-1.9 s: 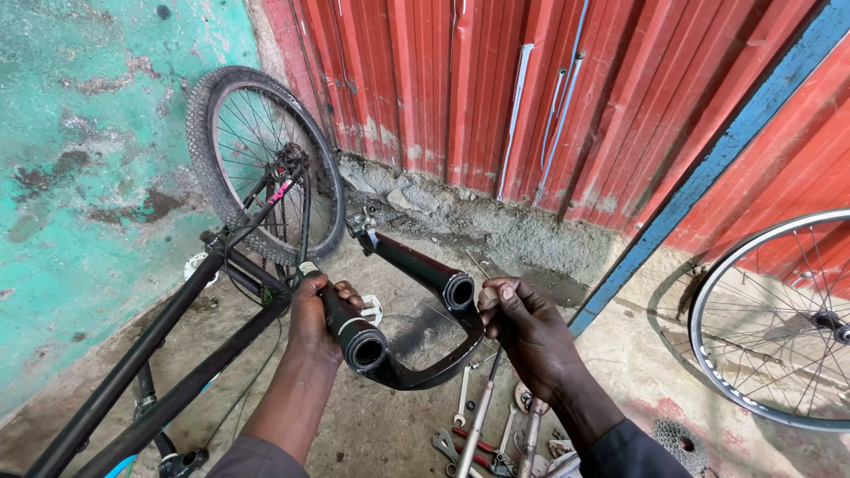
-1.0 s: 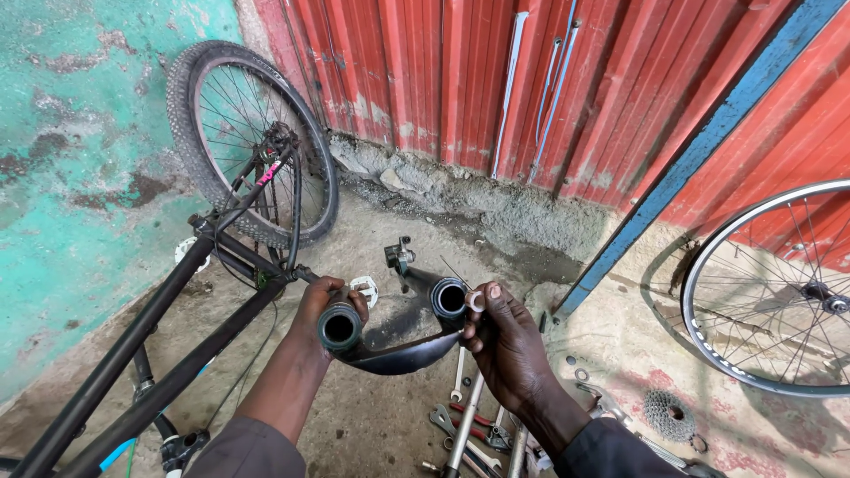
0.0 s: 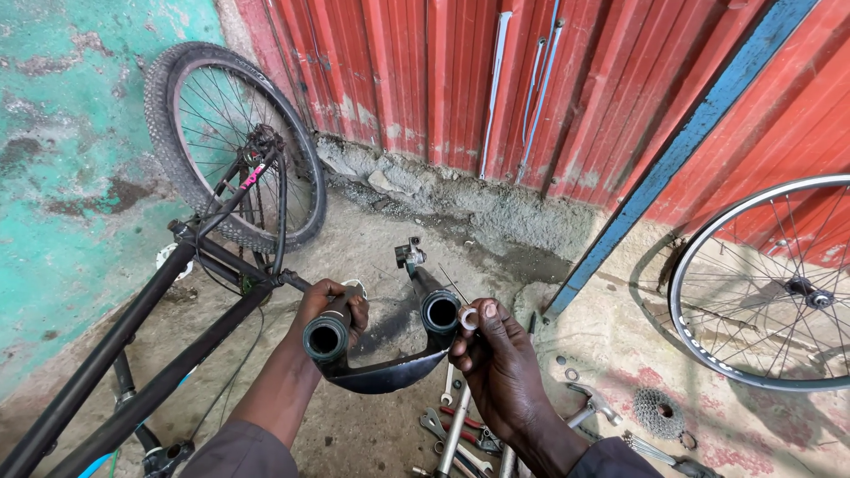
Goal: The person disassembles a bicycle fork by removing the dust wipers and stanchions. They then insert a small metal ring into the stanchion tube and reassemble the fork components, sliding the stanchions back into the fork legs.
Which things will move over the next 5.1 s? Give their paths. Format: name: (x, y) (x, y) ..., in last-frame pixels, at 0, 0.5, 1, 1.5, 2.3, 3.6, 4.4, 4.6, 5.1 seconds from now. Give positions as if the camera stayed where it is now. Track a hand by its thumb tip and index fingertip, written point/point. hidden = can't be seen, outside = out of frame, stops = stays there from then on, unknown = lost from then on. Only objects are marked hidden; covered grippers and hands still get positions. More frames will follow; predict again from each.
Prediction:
black fork lower legs: (426, 288) (399, 277) (399, 378) (381, 343) (425, 371) (341, 377) stops
fork crown with silver stanchions: (454, 432) (454, 432) (454, 432) (454, 432) (454, 432) (469, 390) (534, 410) outside (464, 366)
small metal ring: (469, 319) (473, 324) hidden hidden hidden (519, 311) (585, 246) (566, 251) (522, 248)
left hand: (341, 291)/(351, 292) (306, 260)/(305, 253) (376, 342)/(372, 340) (383, 378)/(371, 358) (391, 373)/(380, 375) (481, 391)/(463, 395) (440, 323)/(438, 358) (415, 316)/(414, 352) (420, 343)/(413, 365)
right hand: (489, 304)/(470, 320) (487, 322)/(479, 320) (430, 393)/(436, 387) (473, 379)/(472, 377) (472, 372)/(470, 376) (536, 307)/(521, 305) (604, 241)/(585, 225) (583, 246)/(569, 232) (540, 243)/(525, 237)

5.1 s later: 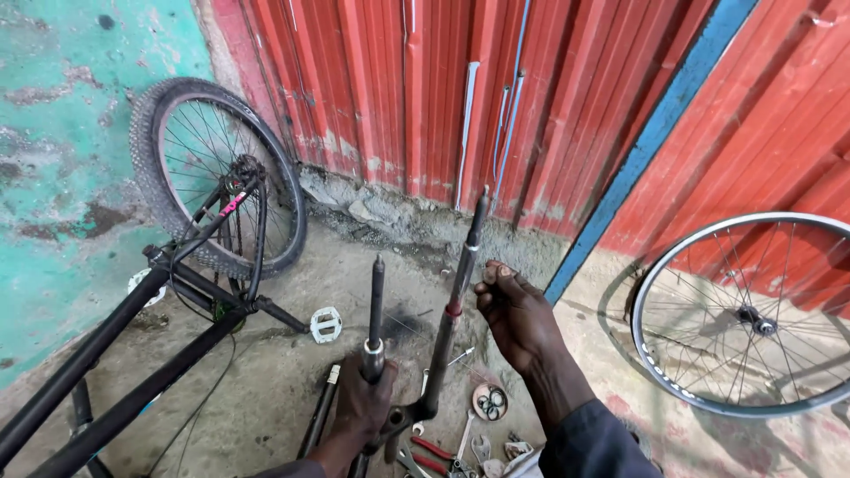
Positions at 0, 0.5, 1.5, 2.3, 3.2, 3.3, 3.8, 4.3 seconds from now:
fork crown with silver stanchions: (409, 378) (396, 385) (358, 406) (356, 407) (398, 385) (396, 386) (385, 389) (379, 389)
small metal ring: (489, 275) (486, 265) (393, 296) (389, 302) (503, 222) (493, 223) (476, 243) (464, 255)
thin screwdriver: hidden (510, 239) (416, 261) (404, 265) (512, 190) (511, 192) (489, 215) (475, 225)
left hand: (392, 367)/(385, 389) (397, 380)/(389, 400) (410, 383)/(383, 408) (406, 386)/(382, 409) (397, 388)/(380, 403) (396, 388)/(379, 405) (388, 387)/(372, 404) (384, 387)/(368, 407)
right hand: (505, 271)/(491, 264) (491, 271)/(487, 254) (386, 313)/(387, 285) (374, 320)/(377, 295) (497, 228)/(488, 209) (484, 231)/(476, 216) (467, 254)/(459, 248) (453, 270)/(448, 255)

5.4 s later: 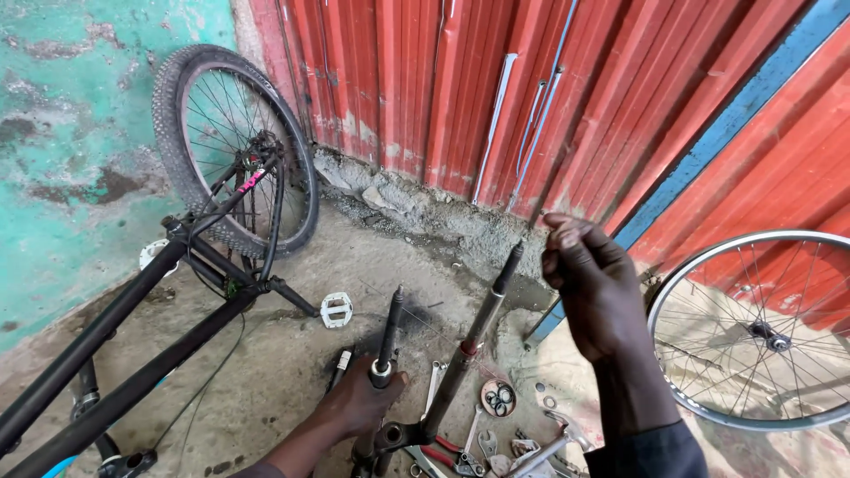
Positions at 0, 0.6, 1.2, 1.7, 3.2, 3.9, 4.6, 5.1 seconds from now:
fork crown with silver stanchions: (414, 398) (420, 399) (419, 396) (417, 395) (471, 408) (445, 388) (427, 383) (427, 381)
small metal ring: (556, 239) (541, 235) (520, 247) (520, 244) (612, 191) (642, 202) (454, 291) (460, 282)
thin screwdriver: hidden (547, 205) (531, 219) (531, 217) (606, 164) (636, 175) (463, 254) (463, 258)
left hand: (402, 379)/(380, 398) (412, 381)/(394, 399) (409, 380)/(391, 390) (415, 378)/(391, 385) (459, 400)/(434, 412) (430, 382)/(416, 397) (436, 369)/(430, 384) (439, 369)/(435, 387)
right hand: (564, 236)/(549, 220) (543, 242)/(526, 228) (515, 256)/(501, 247) (518, 253)/(502, 245) (625, 194)/(597, 188) (660, 204)/(623, 196) (443, 307)/(449, 285) (449, 299)/(452, 282)

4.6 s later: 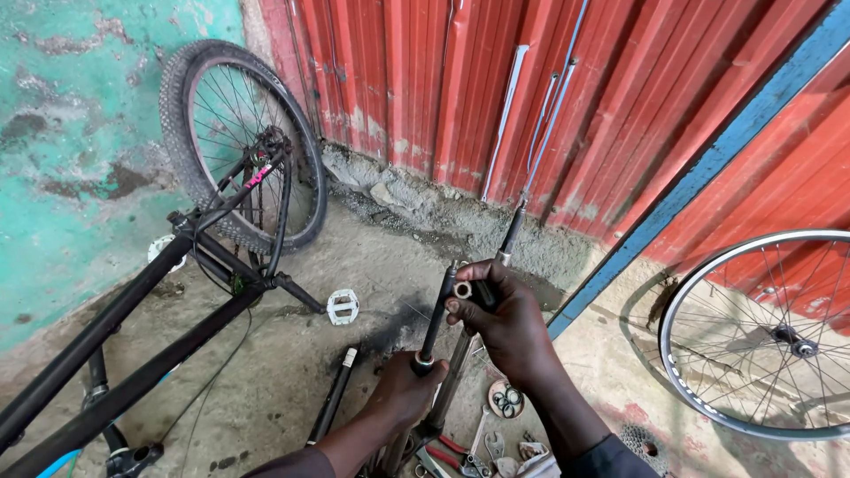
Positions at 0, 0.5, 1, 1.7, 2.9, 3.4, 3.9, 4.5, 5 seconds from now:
small metal ring: (462, 289) (468, 281) (466, 267) (461, 273) (470, 283) (469, 279) (470, 281) (437, 333) (440, 322)
thin screwdriver: (471, 252) (472, 256) hidden hidden (466, 259) (461, 253) (461, 254) (420, 316) (419, 316)
left hand: (443, 368)/(436, 384) (445, 369)/(442, 386) (452, 373)/(444, 392) (451, 370)/(444, 387) (455, 377)/(446, 390) (454, 372)/(441, 390) (450, 362)/(442, 383) (442, 358)/(430, 382) (443, 351)/(427, 376)
right hand: (451, 306)/(457, 283) (456, 298)/(460, 280) (460, 274)/(447, 273) (453, 283)/(439, 281) (459, 292)/(461, 291) (455, 287)/(447, 293) (463, 293)/(447, 293) (419, 344)/(424, 346) (435, 364)/(437, 355)

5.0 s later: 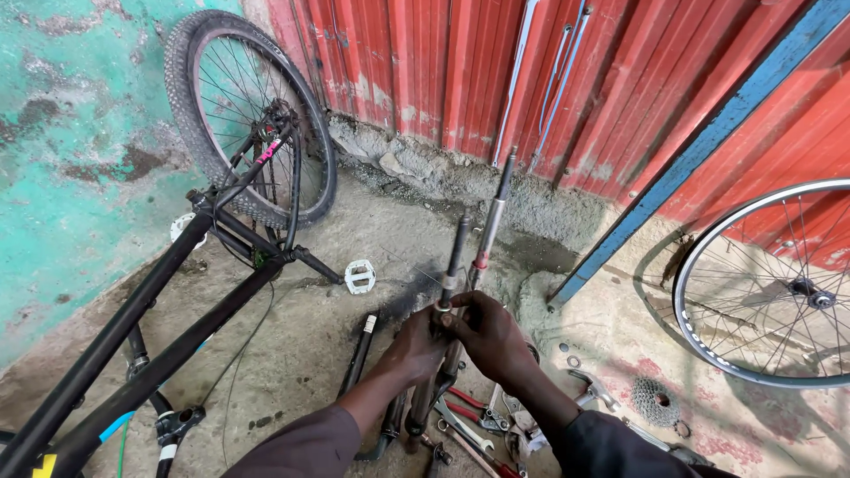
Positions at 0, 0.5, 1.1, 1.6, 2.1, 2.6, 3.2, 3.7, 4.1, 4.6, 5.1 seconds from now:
fork crown with silver stanchions: (438, 345) (425, 334) (425, 327) (416, 316) (425, 331) (412, 327) (422, 314) (424, 305) (440, 337) (465, 309) (485, 304)
small metal ring: (449, 281) (429, 282) hidden hidden (417, 283) hidden hidden hidden hidden hidden hidden
thin screwdriver: (428, 276) hidden hidden hidden hidden hidden hidden hidden hidden (442, 250) (552, 209)
left hand: (454, 309)/(439, 333) (450, 300)/(442, 295) (447, 288)/(436, 322) (423, 262)/(426, 308) (450, 314)/(428, 313) (459, 316)/(430, 337) (435, 263)/(432, 315) (441, 248)/(433, 300) (481, 298)/(443, 300) (461, 367)/(452, 351) (434, 304)/(443, 364)
right hand: (445, 321)/(448, 313) (419, 369)/(424, 332) (407, 366)/(413, 342) (398, 379)/(400, 355) (418, 360)/(423, 337) (401, 364)/(403, 354) (392, 370)/(394, 368) (422, 355)/(424, 358) (434, 335)/(436, 344) (457, 271)/(455, 298) (572, 222)/(552, 250)

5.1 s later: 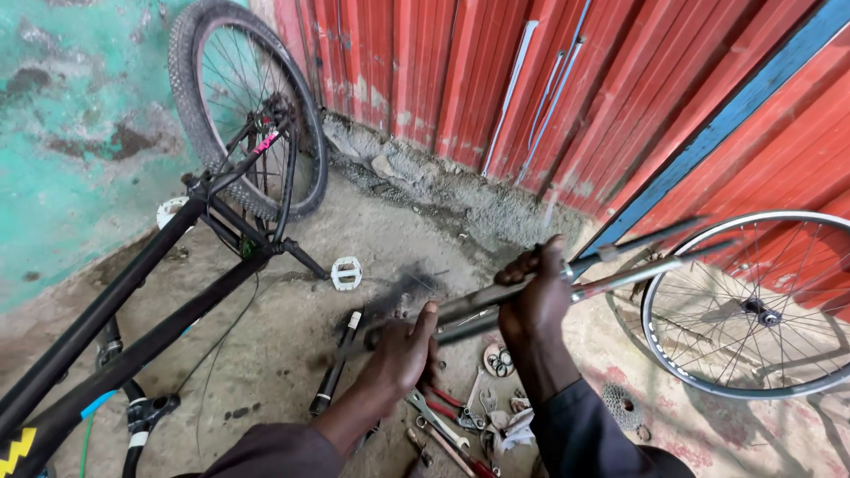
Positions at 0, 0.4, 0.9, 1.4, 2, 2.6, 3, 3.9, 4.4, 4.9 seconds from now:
fork crown with silver stanchions: (478, 308) (416, 304) (281, 271) (304, 276) (308, 278) (314, 263) (304, 281) (306, 292) (301, 292) (219, 244)
thin screwdriver: (546, 223) (462, 367) (405, 464) hidden hidden outside stops
silver combination wrench: (441, 425) (441, 425) (441, 425) (441, 425) (441, 425) (490, 445) (445, 335) (453, 416) (424, 447) (424, 447)
flat wrench with blue handle: (428, 412) (428, 412) (428, 412) (428, 412) (417, 413) (427, 428) (392, 431) stops
left hand: (430, 305)/(435, 363) (329, 257)/(352, 280) (290, 215)/(285, 252) (324, 227)/(312, 236) (328, 233)/(321, 248) (342, 227)/(333, 245) (357, 234)/(341, 233) (348, 238)/(349, 248) (336, 238)/(334, 265) (166, 175)/(178, 215)
right hand: (563, 237)/(543, 261) (545, 282)/(504, 299) (429, 466)/(430, 466) (449, 463)/(458, 446) (423, 446)/(424, 445) (451, 466)/(459, 461) (441, 377)/(434, 382) (448, 441)/(457, 452) (415, 399)/(424, 402) (473, 407)/(476, 431)

